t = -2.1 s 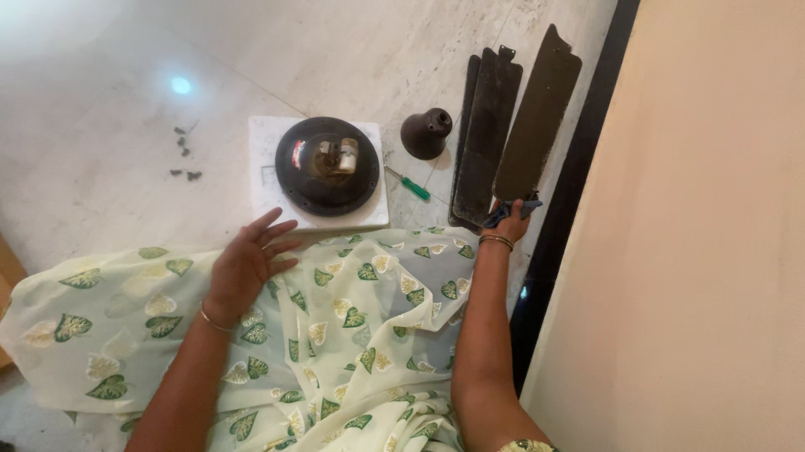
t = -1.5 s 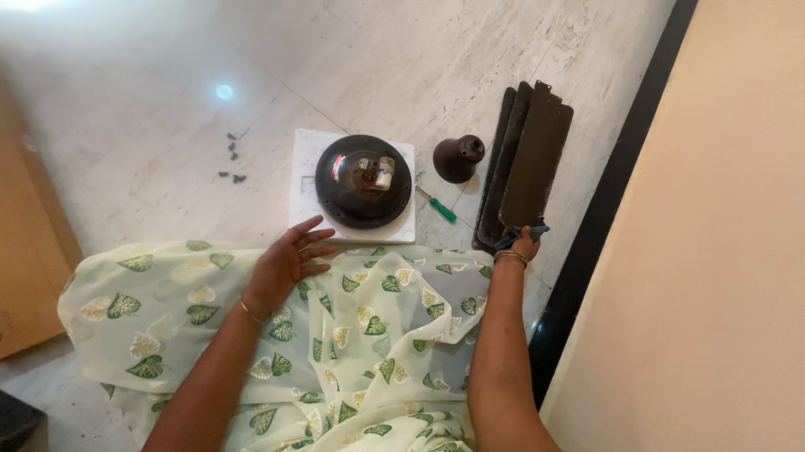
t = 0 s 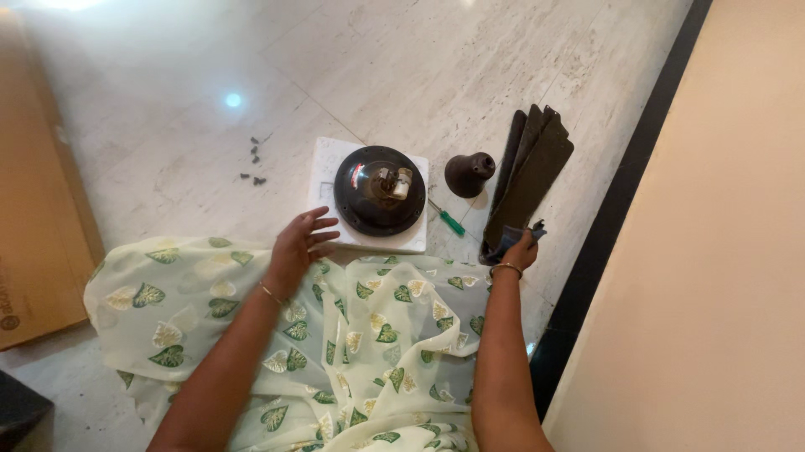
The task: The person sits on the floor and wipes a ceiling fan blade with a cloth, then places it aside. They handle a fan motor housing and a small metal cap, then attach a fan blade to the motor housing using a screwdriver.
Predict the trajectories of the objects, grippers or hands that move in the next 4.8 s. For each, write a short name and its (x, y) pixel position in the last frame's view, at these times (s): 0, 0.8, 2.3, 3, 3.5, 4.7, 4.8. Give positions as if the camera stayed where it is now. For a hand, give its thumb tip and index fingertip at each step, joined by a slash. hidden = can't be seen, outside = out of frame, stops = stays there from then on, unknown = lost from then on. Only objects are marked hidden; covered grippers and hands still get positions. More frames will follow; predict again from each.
dark blue cloth: (516, 239) (483, 225) (387, 193) (438, 212) (426, 222) (465, 169) (466, 169)
bell-shaped metal cap: (469, 175) (469, 175) (469, 175) (469, 175) (469, 175) (454, 183) (454, 183)
left hand: (310, 216)/(328, 210) (310, 214)/(319, 211) (324, 222)/(329, 212) (325, 222)/(330, 213) (325, 221)/(332, 214) (319, 231)/(327, 224) (320, 232)/(327, 225)
right hand: (533, 227)/(527, 227) (490, 217)/(490, 216) (384, 185)/(381, 167) (439, 217)/(450, 203) (433, 218)/(436, 209) (452, 183)/(470, 158) (453, 184)/(470, 159)

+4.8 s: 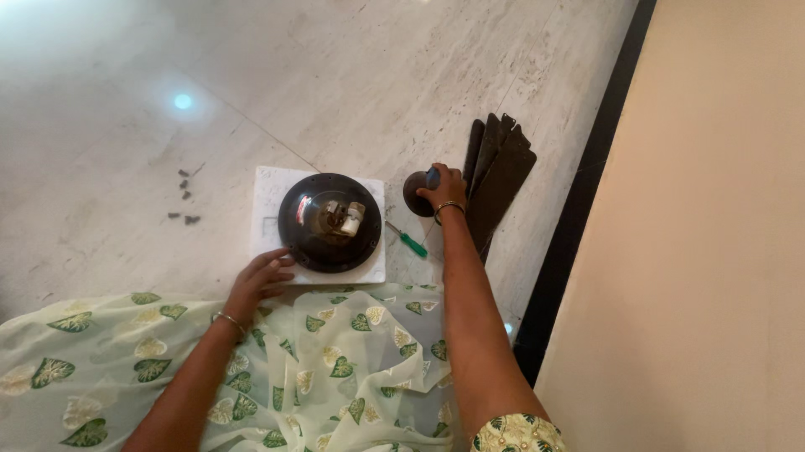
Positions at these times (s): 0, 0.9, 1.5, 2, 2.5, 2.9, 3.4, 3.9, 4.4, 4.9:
dark blue cloth: (433, 177) (376, 237) (378, 267) (363, 281) (379, 282) (396, 261) (325, 330) (340, 301) (318, 321) (309, 317)
bell-shaped metal cap: (421, 192) (334, 257) (351, 280) (339, 256) (326, 260) (331, 260) (319, 278) (319, 264) (309, 278) (302, 275)
left hand: (275, 262)/(285, 251) (309, 256)/(318, 247) (323, 279)/(331, 271) (348, 290)/(327, 242) (335, 289)/(323, 244) (320, 278)/(307, 240) (304, 262)/(306, 244) (289, 268)/(292, 236) (280, 254)/(290, 244) (262, 244)/(293, 265)
right hand: (420, 194)/(435, 167) (378, 247)/(378, 223) (347, 302)/(352, 215) (320, 288)/(391, 223) (348, 311)/(381, 223) (391, 259)/(397, 244) (297, 328)/(300, 296) (319, 293)/(311, 280) (279, 321)/(277, 294) (301, 308)/(296, 290)

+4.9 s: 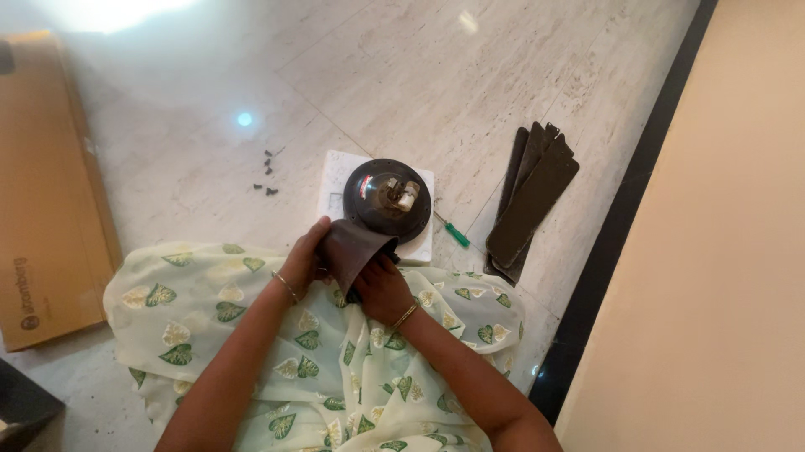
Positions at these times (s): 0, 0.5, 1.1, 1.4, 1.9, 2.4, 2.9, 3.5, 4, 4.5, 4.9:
dark blue cloth: (356, 294) (331, 284) (397, 260) (399, 263) (488, 237) (480, 225) (474, 226) (463, 232) (439, 225) (445, 239) (445, 239)
bell-shaped metal cap: (353, 254) (331, 240) (341, 255) (353, 258) (478, 205) (467, 197) (457, 195) (455, 186) stops
left hand: (323, 221)/(344, 245) (290, 223)/(325, 221) (303, 217)/(331, 231) (305, 222)/(342, 237) (296, 218)/(332, 226) (301, 221)/(332, 229) (306, 221)/(331, 228) (326, 229)/(339, 234) (360, 263)/(351, 258) (391, 353)/(379, 342) (390, 335)/(370, 324)
right hand: (349, 285)/(346, 268) (315, 280)/(320, 258) (387, 253)/(384, 238) (390, 266)/(397, 252) (487, 223)/(495, 222) (479, 216)/(491, 218) (476, 215)/(489, 214) (459, 225)/(474, 222) (429, 230)/(452, 212) (335, 301)/(332, 293) (346, 304)/(341, 294)

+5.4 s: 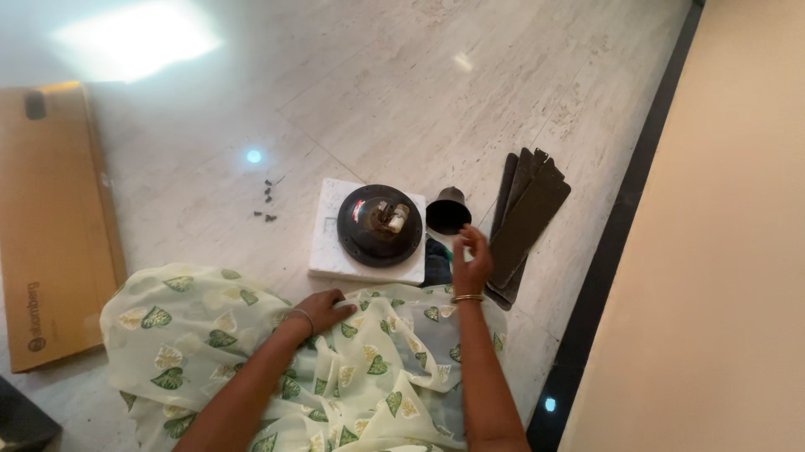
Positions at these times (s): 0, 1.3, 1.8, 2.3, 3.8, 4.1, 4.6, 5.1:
dark brown fan blade: (527, 226) (530, 220) (533, 215) (533, 214) (305, 260) (139, 237) (187, 179) (191, 187)
left hand: (353, 307)/(341, 305) (325, 267)/(330, 269) (324, 268)/(328, 270) (325, 270)/(329, 270) (275, 219)/(271, 197) (221, 196)/(204, 196) (211, 201)/(227, 197) (219, 214)/(239, 213)
right hand: (458, 238)/(466, 228) (476, 243)/(522, 246) (474, 238)/(527, 247) (478, 242)/(530, 249) (375, 321)/(294, 306) (344, 334)/(287, 297) (410, 252)/(409, 231) (362, 241)/(357, 239)

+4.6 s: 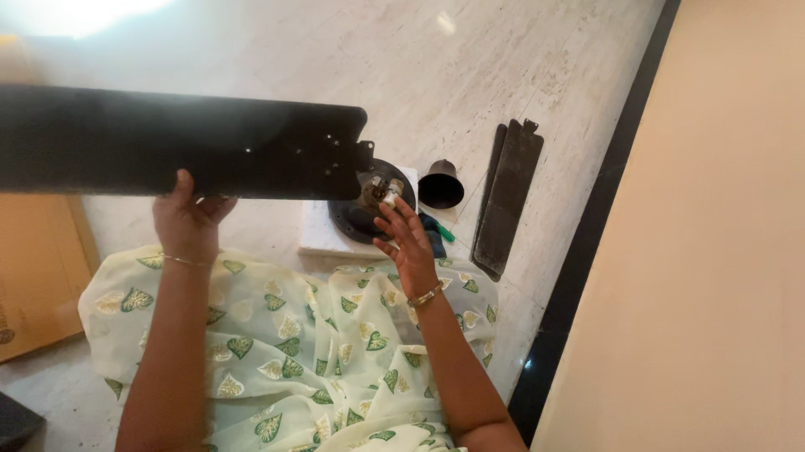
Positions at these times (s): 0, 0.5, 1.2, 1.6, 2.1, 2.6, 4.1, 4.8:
dark brown fan blade: (151, 142) (156, 153) (128, 168) (128, 176) (129, 176) (133, 176) (127, 174) (128, 162)
left hand: (181, 168)/(199, 164) (191, 184)/(214, 183) (272, 215)/(262, 203) (273, 217)/(263, 206) (274, 217)/(263, 208) (274, 217)/(262, 208) (274, 215)/(259, 205) (279, 210)/(265, 199)
right hand: (398, 223)/(397, 201) (348, 213)/(342, 210) (382, 192)/(396, 174) (379, 216)/(399, 171) (377, 219)/(400, 177) (369, 239)/(402, 190) (351, 235)/(407, 188) (354, 239)/(407, 191)

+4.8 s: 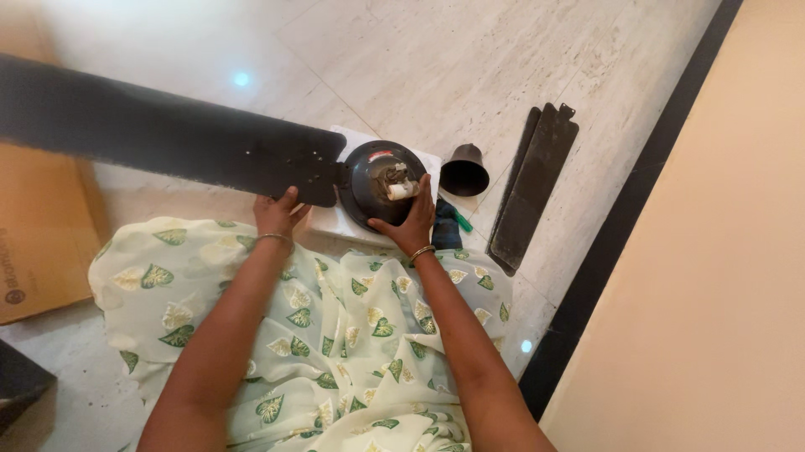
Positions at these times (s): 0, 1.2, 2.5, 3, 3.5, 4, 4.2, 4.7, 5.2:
dark brown fan blade: (145, 131) outside (118, 115) (127, 135) (129, 132) (137, 138) (137, 137) (167, 144) (164, 142)
small dark screw: hidden hidden (398, 177) (391, 181) (384, 178) (392, 176) (392, 177) (379, 164) hidden
left hand: (295, 188)/(281, 177) (205, 165)/(189, 152) (289, 184)/(274, 170) (293, 190)/(281, 178) stops
right hand: (370, 223)/(427, 177) (276, 179)/(280, 135) (398, 186)/(401, 178) (392, 188)/(395, 180) (386, 186)/(389, 179) (393, 183)/(397, 175) (393, 185)/(396, 177) (380, 173)/(382, 163) (359, 165)/(357, 161)

